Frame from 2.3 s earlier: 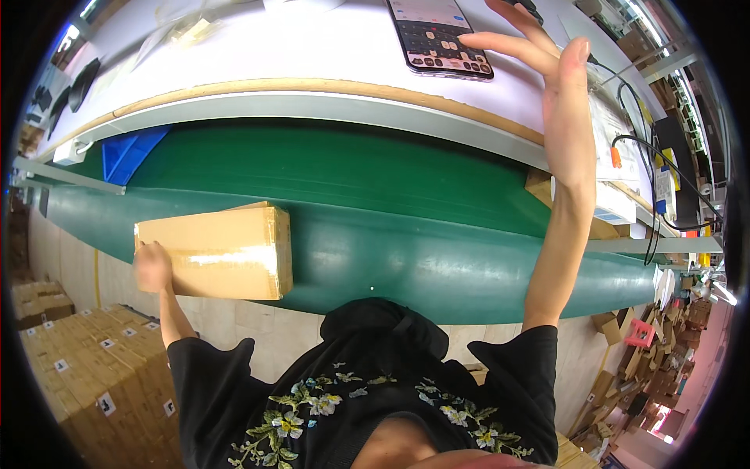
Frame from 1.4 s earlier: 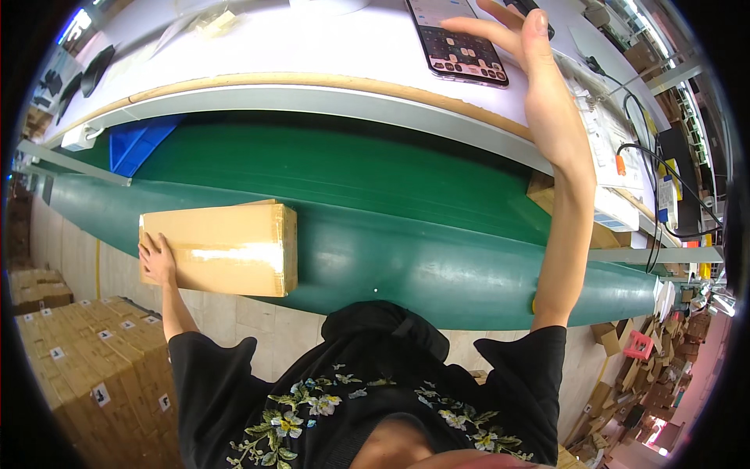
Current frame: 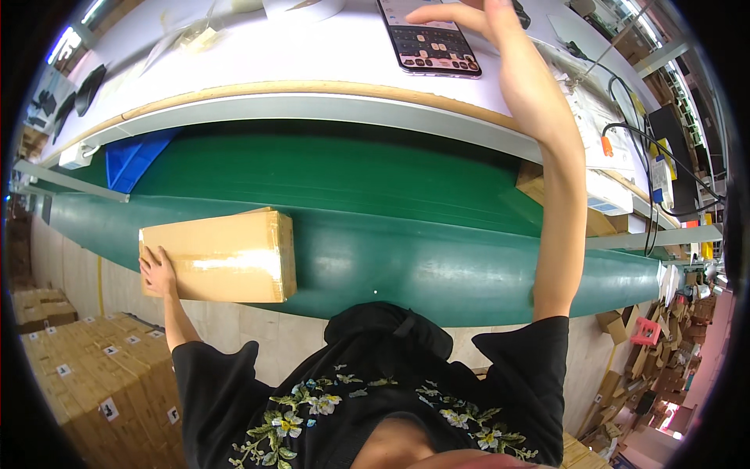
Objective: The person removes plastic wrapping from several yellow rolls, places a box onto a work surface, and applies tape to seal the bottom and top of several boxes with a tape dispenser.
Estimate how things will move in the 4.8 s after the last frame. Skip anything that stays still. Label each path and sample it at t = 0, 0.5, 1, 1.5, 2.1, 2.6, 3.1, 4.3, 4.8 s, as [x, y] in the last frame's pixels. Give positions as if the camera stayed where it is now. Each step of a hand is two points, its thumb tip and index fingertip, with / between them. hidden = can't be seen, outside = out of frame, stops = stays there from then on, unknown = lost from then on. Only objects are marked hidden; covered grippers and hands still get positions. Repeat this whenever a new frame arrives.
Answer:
right hand: outside/[431, 19] outside/[449, 15] [513, 7]/[459, 22] [526, 5]/[459, 16] outside/[433, 5] outside/[428, 6] outside/[449, 8] [510, 12]/[433, 34] [524, 14]/[434, 31]

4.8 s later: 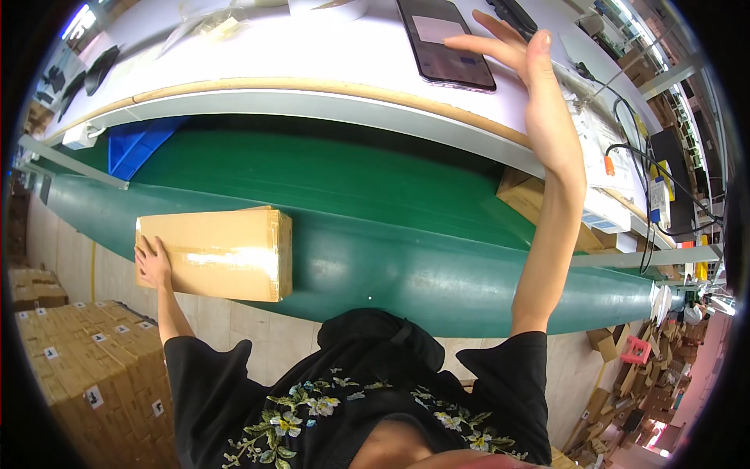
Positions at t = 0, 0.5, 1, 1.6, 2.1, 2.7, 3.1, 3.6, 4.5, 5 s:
long cardboard box with white contents: [519, 193] [519, 193] [519, 193] [519, 193] [544, 213] [395, 247] [412, 280] [423, 311] [436, 312] [401, 291]
right hand: [547, 36]/[456, 44] [568, 39]/[466, 43] [467, 201]/[468, 185] [541, 192]/[546, 185] [511, 204]/[513, 198] [340, 315]/[345, 315] [482, 236]/[489, 238] [479, 306]/[480, 296] [482, 276]/[489, 271] [514, 291]/[524, 286]

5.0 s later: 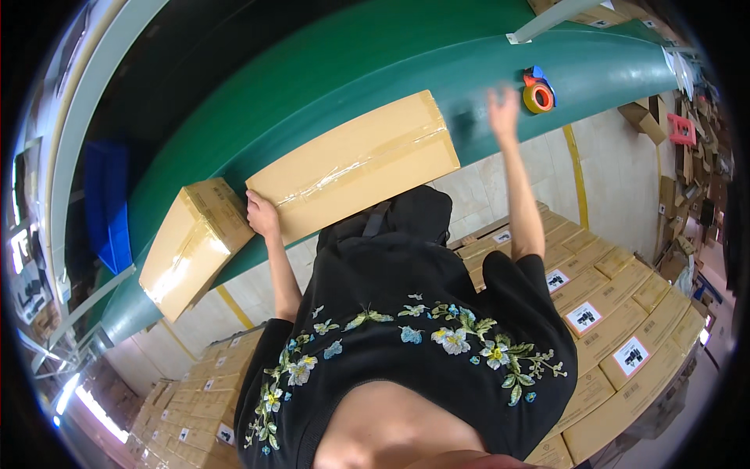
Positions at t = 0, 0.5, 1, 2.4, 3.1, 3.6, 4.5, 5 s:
blue and orange tape dispenser: [538, 91] [538, 91] [509, 84] [306, 190] [368, 156] [379, 150] [377, 153] [368, 161]
left hand: [254, 191]/[252, 193] [256, 205]/[261, 205] [273, 168]/[279, 172] [311, 180]/[320, 173] [373, 165]/[370, 151] [363, 160]/[356, 142] [363, 142]/[369, 139] [351, 150]/[359, 152]
right hand: [494, 91]/[504, 81] [542, 102]/[565, 94] [522, 83]/[522, 77] [358, 180]/[316, 165] [392, 157]/[387, 132] [403, 157]/[397, 130] [402, 161]/[394, 137] [392, 168]/[389, 140]

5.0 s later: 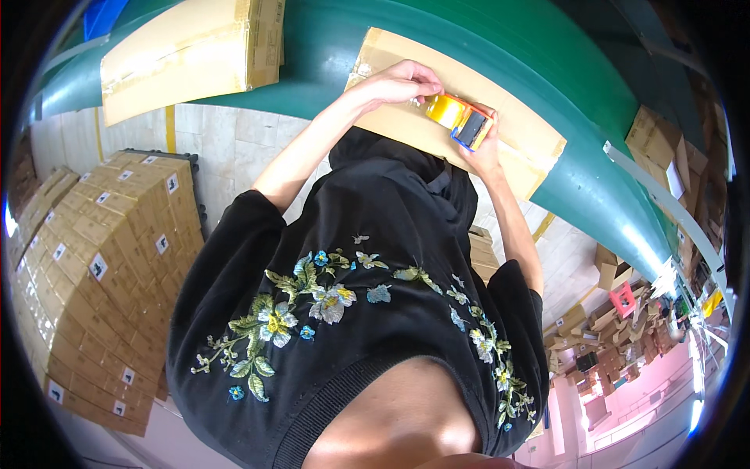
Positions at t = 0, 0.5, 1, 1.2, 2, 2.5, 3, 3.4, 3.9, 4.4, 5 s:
long cardboard box with white contents: [458, 116] [458, 116] [458, 116] [458, 116] [458, 116] [458, 116] [458, 116] [457, 106] [458, 114] [453, 110] [427, 111]
blue and orange tape dispenser: [461, 120] [455, 120] [452, 119] [454, 118] [433, 104] [402, 101] [386, 91] [383, 84] [379, 89] [386, 93] [530, 158]
left hand: [442, 88]/[443, 95] [445, 91]/[444, 96] [441, 94]/[439, 98] [439, 94]/[439, 95] [378, 61]/[368, 60] [357, 71]/[353, 73] [348, 69]/[343, 73] [341, 71]/[320, 54] [355, 50]/[369, 64] [342, 51]/[332, 61] [371, 47]/[346, 33]
right hand: [450, 129]/[470, 108] [446, 129]/[469, 107] [447, 128]/[469, 106] [449, 130]/[473, 107] [446, 122]/[441, 83] [417, 121]/[397, 88] [394, 113]/[381, 79] [385, 109]/[379, 74] [383, 110]/[377, 78] [406, 121]/[390, 92] [541, 180]/[535, 151]

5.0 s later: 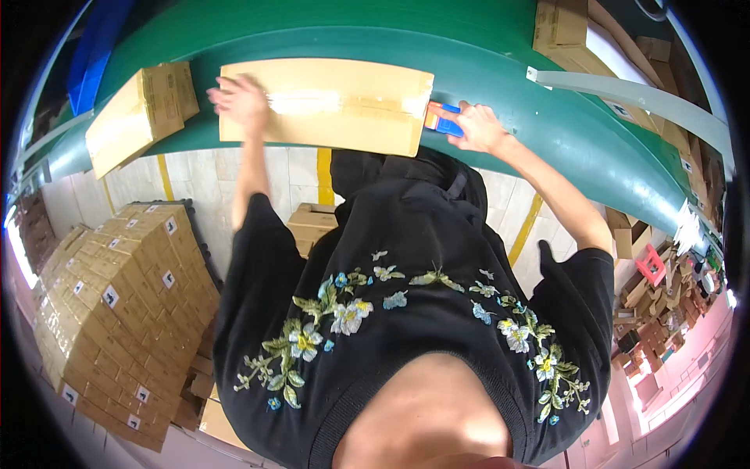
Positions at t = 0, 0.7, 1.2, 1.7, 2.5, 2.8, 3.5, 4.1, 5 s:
long cardboard box with white contents: [326, 106] [328, 97] [345, 89] [345, 89] [345, 89] [353, 103] [350, 85] [333, 77] [464, 118]
blue and orange tape dispenser: [443, 118] [473, 127] [434, 156] [421, 166] [409, 193] [410, 163] [409, 199] [423, 208] [379, 170]
left hand: [264, 68]/[243, 64] [431, 59]/[423, 47] [439, 120]/[439, 119] [450, 57]/[449, 54] [434, 61]/[432, 55] [442, 76]/[433, 64] [408, 140]/[421, 129] [251, 34]/[243, 34] [385, 130]/[389, 133]
right hand: [465, 139]/[447, 109] [462, 147]/[477, 114] [418, 172]/[447, 145] [405, 171]/[436, 157] [391, 196]/[420, 178] [399, 161]/[415, 148] [400, 191]/[420, 189] [416, 204]/[437, 201] [368, 184]/[398, 154]

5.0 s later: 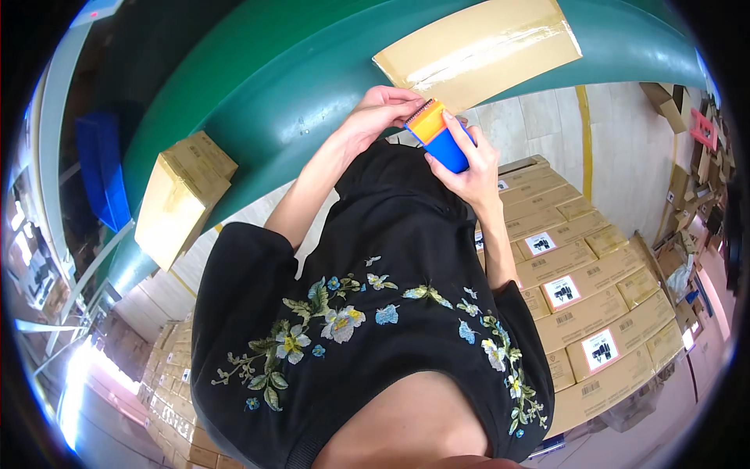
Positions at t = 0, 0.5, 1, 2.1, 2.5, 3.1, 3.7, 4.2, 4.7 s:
long cardboard box with white contents: [480, 54] [480, 54] [480, 54] [477, 55] [468, 52] [464, 50] [348, 75] [165, 239] [168, 219]
blue and orange tape dispenser: [439, 136] [429, 126] [431, 126] [597, 100] [576, 49] [575, 38] stops
left hand: [420, 100]/[424, 102] [377, 33]/[373, 33] [391, 46]/[390, 36] [361, 68]/[357, 60] [375, 119]/[386, 111] [365, 99]/[369, 97] [245, 123]/[263, 108] [154, 275]/[162, 260] [163, 251]/[166, 240]
right hand: [435, 157]/[448, 113] [426, 143]/[437, 105] [430, 140]/[440, 106] [610, 94]/[599, 84] [585, 43]/[572, 37] [545, 17]/[543, 14] [500, 14]/[507, 13] [208, 196]/[203, 146] [212, 146]/[220, 128]

